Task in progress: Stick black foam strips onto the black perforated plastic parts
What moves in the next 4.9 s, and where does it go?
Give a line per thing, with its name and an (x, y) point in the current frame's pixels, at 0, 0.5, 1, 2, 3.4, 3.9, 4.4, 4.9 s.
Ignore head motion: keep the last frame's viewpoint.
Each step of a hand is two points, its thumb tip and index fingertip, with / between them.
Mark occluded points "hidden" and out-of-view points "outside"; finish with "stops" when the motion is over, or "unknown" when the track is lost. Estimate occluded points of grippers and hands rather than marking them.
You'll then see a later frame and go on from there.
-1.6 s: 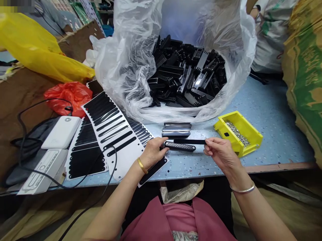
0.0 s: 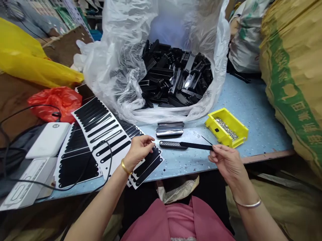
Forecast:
black foam strip: (197, 146) (174, 145) stops
left hand: (158, 143)/(158, 140) (162, 149)/(163, 143) (161, 150)/(163, 144) (162, 143)/(163, 145) (161, 143)/(162, 148) stops
right hand: (211, 146)/(214, 149) (187, 142)/(190, 146) (184, 142)/(187, 146) (184, 142)/(187, 148) (186, 141)/(187, 147) (191, 140)/(193, 144) (185, 141)/(188, 145) (188, 141)/(190, 145)

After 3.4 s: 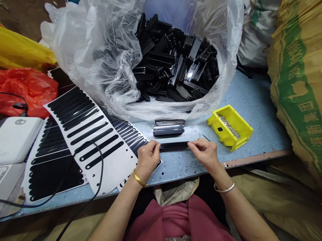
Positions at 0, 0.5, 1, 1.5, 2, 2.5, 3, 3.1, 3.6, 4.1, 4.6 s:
right hand: (189, 143)/(189, 149) (194, 141)/(196, 146) (187, 142)/(191, 147) stops

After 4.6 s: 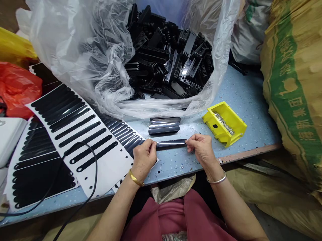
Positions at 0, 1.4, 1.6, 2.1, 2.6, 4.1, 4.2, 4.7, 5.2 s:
black perforated plastic part: (170, 146) (170, 146) (170, 146) (170, 146) (171, 146) (165, 137) hidden hidden hidden
stack of black perforated plastic parts: (165, 125) (165, 125) (165, 125) (165, 125) (165, 125) (165, 127) (166, 126) (167, 127) (168, 138)
left hand: (156, 143)/(157, 148) (156, 143)/(157, 148) (156, 143)/(157, 148) (156, 143)/(158, 148) (156, 143)/(157, 148) (159, 140)/(154, 121) (163, 138)/(157, 117) (153, 111)/(158, 113) (157, 129)/(158, 124)
right hand: (186, 140)/(189, 144) (185, 139)/(188, 142) (185, 140)/(189, 143) (185, 140)/(189, 143) (184, 139)/(192, 143) (178, 118)/(178, 123) (174, 115)/(175, 122) (180, 112)/(181, 121) (181, 125)/(176, 125)

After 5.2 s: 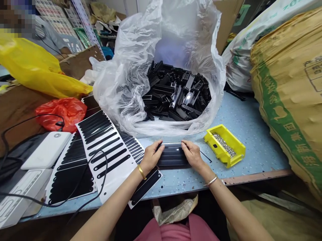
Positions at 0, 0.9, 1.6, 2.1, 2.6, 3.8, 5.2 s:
stack of black perforated plastic parts: (173, 155) (172, 156) (172, 156) (173, 156) (174, 144) (173, 155) (173, 155)
left hand: (163, 145)/(164, 141) (161, 123)/(163, 122) (163, 170)/(166, 142) (164, 166)/(166, 141) (168, 133)/(168, 144) (159, 162)/(161, 160) (154, 150)/(155, 142)
right hand: (183, 143)/(179, 142) (182, 124)/(182, 125) (178, 160)/(180, 141) (180, 167)/(179, 144) (181, 135)/(182, 145) (176, 164)/(179, 165) (200, 139)/(192, 142)

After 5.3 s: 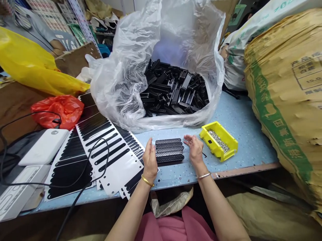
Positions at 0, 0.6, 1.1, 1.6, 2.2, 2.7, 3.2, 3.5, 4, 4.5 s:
white backing sheet with black strips: (105, 151) (105, 151) (105, 151) (107, 150) (112, 164) (135, 174) (134, 169) (134, 169) (129, 165) (127, 163)
black foam strip: hidden hidden hidden (114, 162) (114, 162) (114, 162) (145, 183) (146, 181) (153, 165) (183, 170)
left hand: (152, 145)/(152, 137) (154, 141)/(155, 136) (157, 143)/(158, 138) (138, 191)/(133, 170) (128, 202)/(138, 194) (121, 209)/(125, 212) (130, 206)/(131, 206) (132, 202)/(133, 205) (114, 192)/(113, 196) (131, 199)/(131, 199)
right hand: (194, 135)/(187, 137) (190, 133)/(183, 136) (188, 134)/(181, 137) (158, 158)/(157, 158) (134, 167)/(133, 167) (152, 171)/(153, 169) (136, 200)/(134, 200) (134, 199)/(134, 196) (158, 161)/(160, 162) (188, 173)/(186, 170)

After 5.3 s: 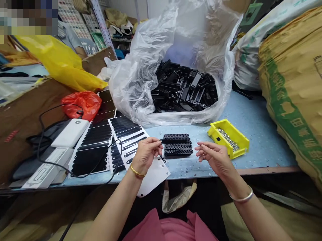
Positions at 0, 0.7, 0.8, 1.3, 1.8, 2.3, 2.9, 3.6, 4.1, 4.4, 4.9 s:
black foam strip: (175, 141) (182, 132) (180, 132) (176, 135) stops
left hand: (164, 142)/(161, 143) (160, 136)/(159, 134) (160, 136)/(161, 134) (161, 136)/(165, 133) (162, 136)/(165, 135) (162, 137)/(166, 135) (162, 137)/(166, 135) (164, 134)/(166, 136) stops
right hand: (201, 145)/(198, 144) (193, 128)/(196, 130) (190, 128)/(194, 131) (184, 130)/(188, 132) (184, 131)/(187, 133) (184, 132)/(187, 133) (184, 131)/(188, 133) (185, 131)/(188, 133) (185, 132)/(187, 133) (186, 132)/(187, 134) (188, 132)/(189, 135)

